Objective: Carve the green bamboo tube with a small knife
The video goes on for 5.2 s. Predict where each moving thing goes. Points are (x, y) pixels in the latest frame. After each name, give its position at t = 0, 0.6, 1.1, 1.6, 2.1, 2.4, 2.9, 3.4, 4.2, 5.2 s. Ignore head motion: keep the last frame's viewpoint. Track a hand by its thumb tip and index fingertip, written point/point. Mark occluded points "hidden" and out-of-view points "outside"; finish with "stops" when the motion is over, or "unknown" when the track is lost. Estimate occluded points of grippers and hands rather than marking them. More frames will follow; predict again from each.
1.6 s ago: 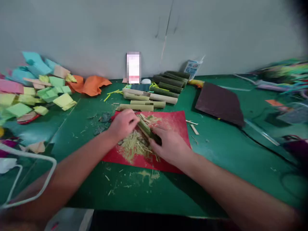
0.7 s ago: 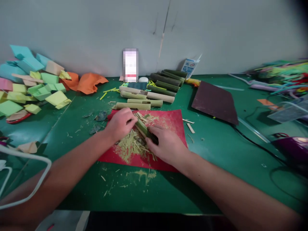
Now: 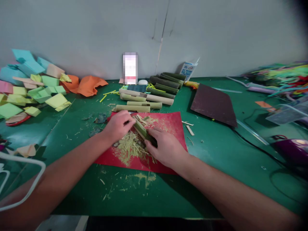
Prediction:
small dark piece of sandpaper: hidden hidden hidden hidden hidden hidden hidden hidden (122, 111) (127, 117)
left hand: (137, 123)/(136, 127) (137, 123)/(134, 127) (138, 123)/(136, 127) (138, 124)/(136, 128) (140, 127)/(137, 132) (138, 124)/(135, 129) (139, 126)/(137, 130) (136, 123)/(136, 123) (127, 111)/(126, 117) (132, 118)/(133, 115)

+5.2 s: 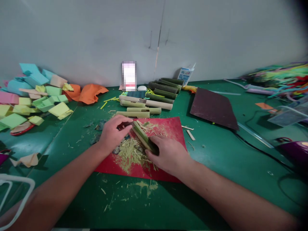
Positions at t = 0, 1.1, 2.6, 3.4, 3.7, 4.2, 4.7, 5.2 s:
small dark piece of sandpaper: (127, 124) (122, 119) hidden hidden hidden hidden hidden hidden
left hand: (132, 125)/(133, 121) (128, 119)/(128, 119) (139, 131)/(141, 131) (135, 125)/(134, 125) (134, 126)/(135, 124) (140, 130)/(138, 132) stops
right hand: (149, 150)/(152, 147) (149, 150)/(152, 147) (149, 149)/(151, 148) (149, 149)/(152, 148) (148, 149)/(146, 129) (149, 149)/(144, 133) stops

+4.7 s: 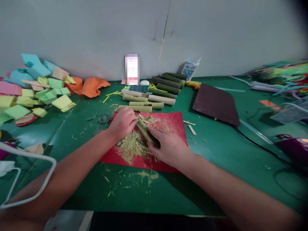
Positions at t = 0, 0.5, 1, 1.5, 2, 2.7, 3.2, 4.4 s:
right hand: (151, 143)/(147, 128) (151, 144)/(148, 129) (151, 144)/(148, 134) (152, 144)/(150, 137) (151, 144)/(151, 138) stops

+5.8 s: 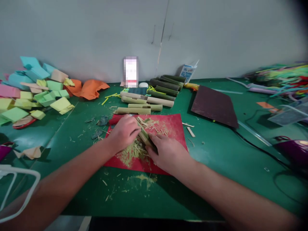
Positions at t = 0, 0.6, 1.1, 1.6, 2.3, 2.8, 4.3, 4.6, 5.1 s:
green bamboo tube: (145, 137) (145, 137) (144, 135) (143, 133) (144, 133) (146, 136) (149, 143) (149, 143) (144, 133)
small dark piece of sandpaper: hidden hidden hidden (124, 110) (127, 115) (137, 126) (151, 133) (148, 130) (128, 119)
left hand: (139, 126)/(137, 128) (139, 126)/(138, 128) (139, 125)/(137, 127) (128, 112)/(127, 115) (131, 118)/(130, 114) (135, 129)/(138, 129) (143, 137)/(153, 131) (148, 135)/(148, 127) (130, 120)/(133, 118)
right hand: (149, 145)/(150, 139) (150, 145)/(149, 138) (149, 145)/(149, 138) (149, 144)/(148, 135) (149, 144)/(148, 136) (145, 143)/(149, 133) (154, 134)/(151, 137) (155, 132)/(153, 136) (149, 141)/(154, 137)

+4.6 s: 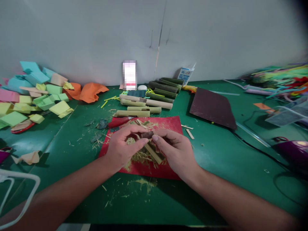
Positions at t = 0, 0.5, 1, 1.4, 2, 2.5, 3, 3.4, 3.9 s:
green bamboo tube: (149, 148) (143, 137) stops
small dark piece of sandpaper: (147, 135) (127, 124) (130, 125) (129, 126) (128, 126) (130, 125) (133, 126) stops
left hand: (147, 140)/(147, 132) (130, 124)/(132, 122) (132, 127)/(134, 124) (131, 127)/(134, 124) (132, 126)/(133, 125) (132, 128)/(133, 124) (132, 124)/(133, 123) (133, 127)/(135, 124) (131, 127)/(134, 124)
right hand: (154, 137)/(152, 140) (149, 145)/(154, 141) (151, 147)/(155, 146) stops

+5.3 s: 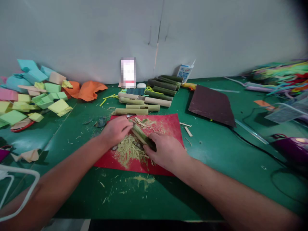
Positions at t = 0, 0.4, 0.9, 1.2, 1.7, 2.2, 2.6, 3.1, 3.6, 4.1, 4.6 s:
left hand: (134, 130)/(136, 129) (135, 132)/(138, 131) (135, 131)/(137, 130) (136, 132)/(138, 131) (136, 133)/(137, 133) (132, 128)/(133, 128) (139, 136)/(140, 136) (141, 141)/(143, 140) (140, 141)/(142, 139) (138, 137)/(140, 136) (138, 136)/(139, 136)

